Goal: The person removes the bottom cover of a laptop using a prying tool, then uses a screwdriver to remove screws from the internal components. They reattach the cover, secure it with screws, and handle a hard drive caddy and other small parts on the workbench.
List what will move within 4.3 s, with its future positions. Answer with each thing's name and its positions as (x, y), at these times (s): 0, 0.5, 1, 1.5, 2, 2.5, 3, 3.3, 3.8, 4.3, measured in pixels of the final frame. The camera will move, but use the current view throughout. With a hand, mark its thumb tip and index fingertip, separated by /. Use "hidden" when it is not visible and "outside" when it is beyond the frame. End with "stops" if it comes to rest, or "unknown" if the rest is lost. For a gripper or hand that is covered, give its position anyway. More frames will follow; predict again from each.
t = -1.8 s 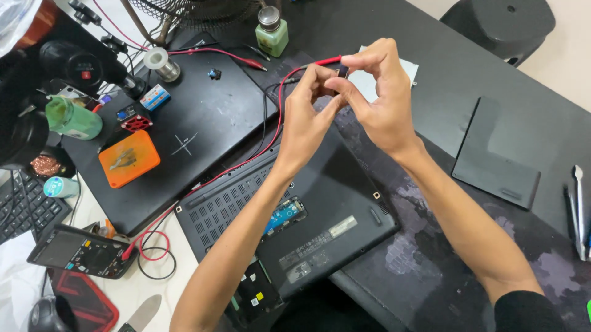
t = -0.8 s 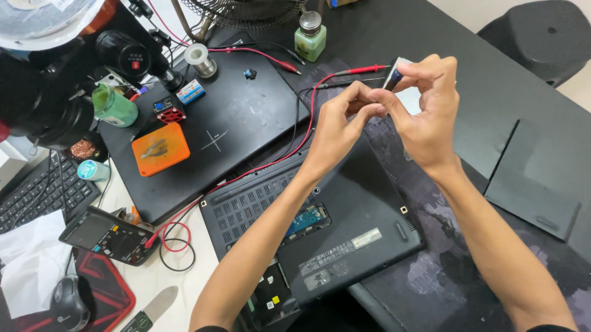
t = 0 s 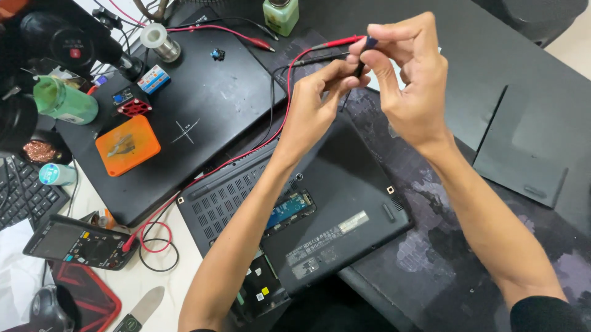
black screwdriver with blue cap: (361, 65) (370, 57) (360, 64) (357, 69) (353, 70) (347, 78) (400, 59) (405, 140) (412, 165) (412, 165)
silver optical drive: (392, 74) (392, 74) (392, 74) (392, 74) (392, 74) (392, 74) (392, 74) (392, 74) (392, 74) (410, 50)
left hand: (350, 82)/(359, 68) (359, 85)/(357, 78) (358, 82)/(358, 69) (363, 93)/(358, 71) (360, 91)/(355, 65) (351, 110)/(340, 77) (292, 184)/(285, 160) (289, 166)/(291, 156) (320, 92)/(320, 83) (345, 76)/(339, 61)
right hand: (362, 57)/(383, 39) (359, 60)/(392, 41) (358, 64)/(379, 43) (352, 63)/(378, 42) (347, 65)/(367, 52) (348, 63)/(365, 49) (403, 53)/(427, 27) (394, 136)/(397, 110) (386, 106)/(399, 53) (388, 91)/(406, 32)

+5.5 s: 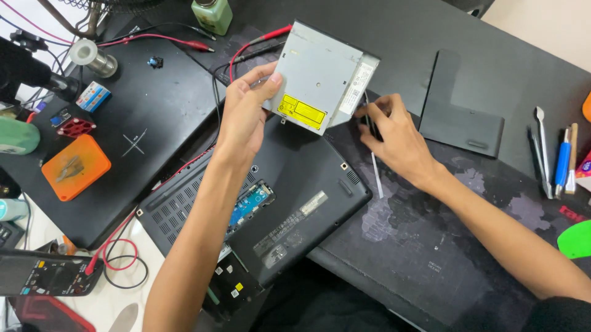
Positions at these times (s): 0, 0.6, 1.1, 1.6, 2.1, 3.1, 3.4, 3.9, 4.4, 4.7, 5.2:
black screwdriver with blue cap: (372, 138) (386, 132) stops
silver optical drive: (321, 78) (371, 106) (355, 112) (343, 117) (340, 125) (334, 122) (326, 130) (304, 154) hidden hidden hidden
metal tweezers: (368, 106) hidden hidden (380, 105) stops
left hand: (279, 74)/(286, 64) (340, 94)/(345, 85) (266, 104)/(268, 91) (256, 151)/(253, 132) (248, 151)/(243, 132) (247, 152)/(242, 131) (246, 150)/(240, 130) (245, 149)/(239, 128) (245, 135)/(239, 131) (247, 128)/(233, 124) (247, 126)/(223, 126)
right hand: (360, 131)/(362, 113) (395, 87)/(393, 68) (375, 99)/(378, 81) (367, 101)/(364, 86) (364, 99)/(366, 91) (362, 96)/(363, 92) (351, 104)/(352, 100) (298, 155)/(303, 127) (313, 147)/(311, 124) (302, 166)/(307, 124) (298, 203)/(299, 157)

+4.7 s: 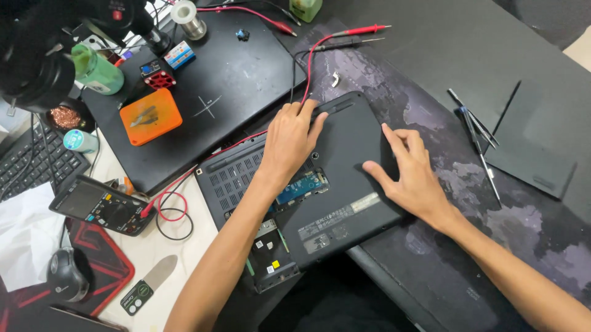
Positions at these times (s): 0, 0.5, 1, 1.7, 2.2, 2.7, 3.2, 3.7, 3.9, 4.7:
black laptop: (312, 186) (312, 193) (312, 199) (314, 151) (333, 152) (312, 153) (307, 153) (310, 147) stops
small metal hinge bracket: (335, 79) (335, 79) (335, 79) (335, 79) (335, 79) (335, 79) (339, 79) (321, 94) (303, 101) (286, 108)
left hand: (326, 117)/(314, 111) (323, 116)/(299, 110) (318, 132)/(305, 124) (228, 120)/(224, 126) (276, 200)/(289, 197) (262, 205)/(278, 210) (254, 204)/(272, 202) (286, 196)/(276, 213) (286, 131)/(276, 134) (287, 112)/(280, 105)
right hand: (369, 166)/(385, 127) (359, 200)/(372, 156) (372, 194)/(390, 154) (377, 196)/(364, 177) (371, 104)/(375, 105) (337, 107)/(344, 94) (340, 79)/(346, 72) (325, 94)/(323, 87) (302, 100)/(300, 91) (463, 130)/(471, 107)

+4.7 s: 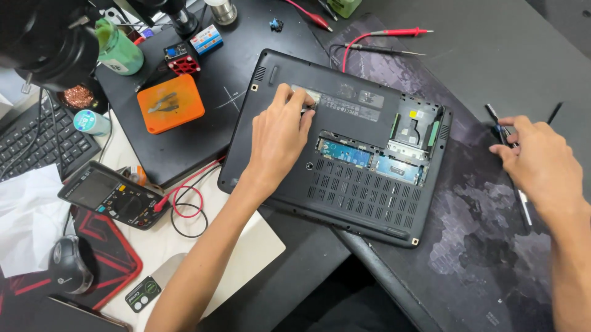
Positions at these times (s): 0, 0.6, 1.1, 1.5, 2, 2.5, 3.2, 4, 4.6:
black screwdriver with blue cap: (513, 171) (469, 97) (383, 109) (389, 100) (374, 80) (428, 89) (429, 95) (461, 59) (509, 63)
small metal hinge bracket: (308, 107) (333, 115) (339, 116) (339, 106) (331, 108) (331, 108) (331, 108) (331, 108) (338, 116)
left hand: (311, 112)/(304, 105) (326, 118)/(333, 112) (327, 120)/(333, 108) (325, 117)/(322, 107) (313, 104)/(310, 96) (307, 107)/(308, 104) (305, 106)/(314, 106) (302, 103)/(307, 89) (327, 119)/(327, 115)
right hand: (494, 149)/(506, 124) (446, 95)/(448, 74) (345, 125)/(347, 102) (352, 117)/(358, 97) (365, 94)/(361, 63) (423, 91)/(453, 71) (425, 89)/(453, 72) (466, 89)/(556, 35) (556, 71)/(538, 62)

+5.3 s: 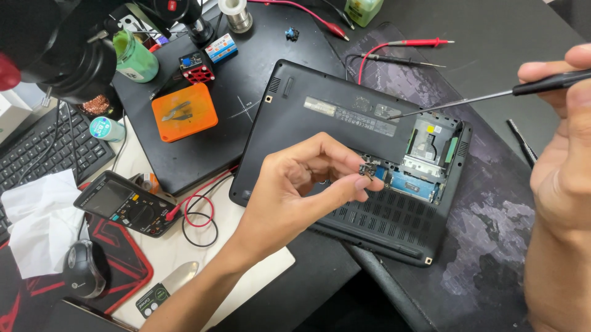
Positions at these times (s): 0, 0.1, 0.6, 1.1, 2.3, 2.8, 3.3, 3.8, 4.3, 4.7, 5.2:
black screwdriver with blue cap: (526, 89) (525, 88) (528, 87) outside (561, 102) (576, 100) (559, 112) (558, 113) (585, 108) (411, 104) (453, 145)
small metal hinge bracket: (368, 170) (368, 171) (374, 184) (350, 138) hidden (357, 133) (357, 133) (357, 133) (341, 134) (330, 135) (359, 143)
left hand: (358, 182)/(358, 173) (360, 184)/(359, 174) (363, 197)/(367, 185) (339, 141)/(338, 136) (372, 126)/(369, 107) (460, 151)/(451, 119) (453, 143)/(442, 119) (452, 140)/(442, 118) (358, 138)/(363, 109) (321, 131)/(315, 122) (344, 152)/(341, 147)
right hand: (585, 102)/(563, 86) (586, 102)/(562, 86) outside/(563, 84) outside (583, 98)/outside (588, 93)/outside (572, 100)/outside (565, 99)/outside (556, 121)/outside (407, 115)/(409, 67) (403, 146)/(403, 127)

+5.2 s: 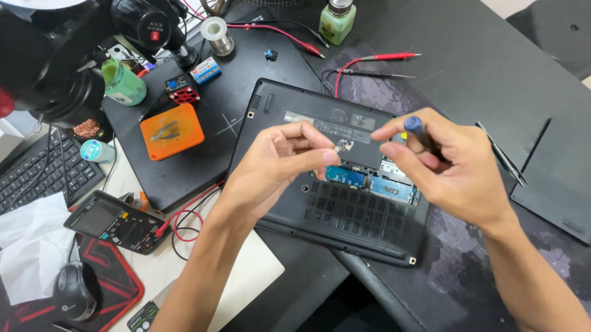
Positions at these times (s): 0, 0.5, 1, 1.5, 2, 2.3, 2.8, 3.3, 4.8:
black screwdriver with blue cap: (430, 146) (415, 161) (379, 142) (370, 142) (388, 145) (387, 118) (447, 121) (441, 130) (231, 29)
small metal hinge bracket: (344, 147) (355, 150) (335, 141) hidden hidden hidden (365, 121) stops
left hand: (331, 157)/(328, 152) (346, 167)/(342, 153) (328, 151)/(324, 142) (310, 137)/(307, 127) (340, 156)/(344, 145) (325, 134)/(323, 127) (309, 129)/(313, 125) (312, 129)/(316, 127) (250, 112)/(247, 99)
right hand: (386, 149)/(384, 132) (374, 161)/(375, 143) (357, 146)/(363, 133) (346, 150)/(350, 137) (357, 145)/(352, 145) (382, 127)/(368, 100) (459, 116)/(491, 113) (439, 126)/(476, 122) (226, 33)/outside

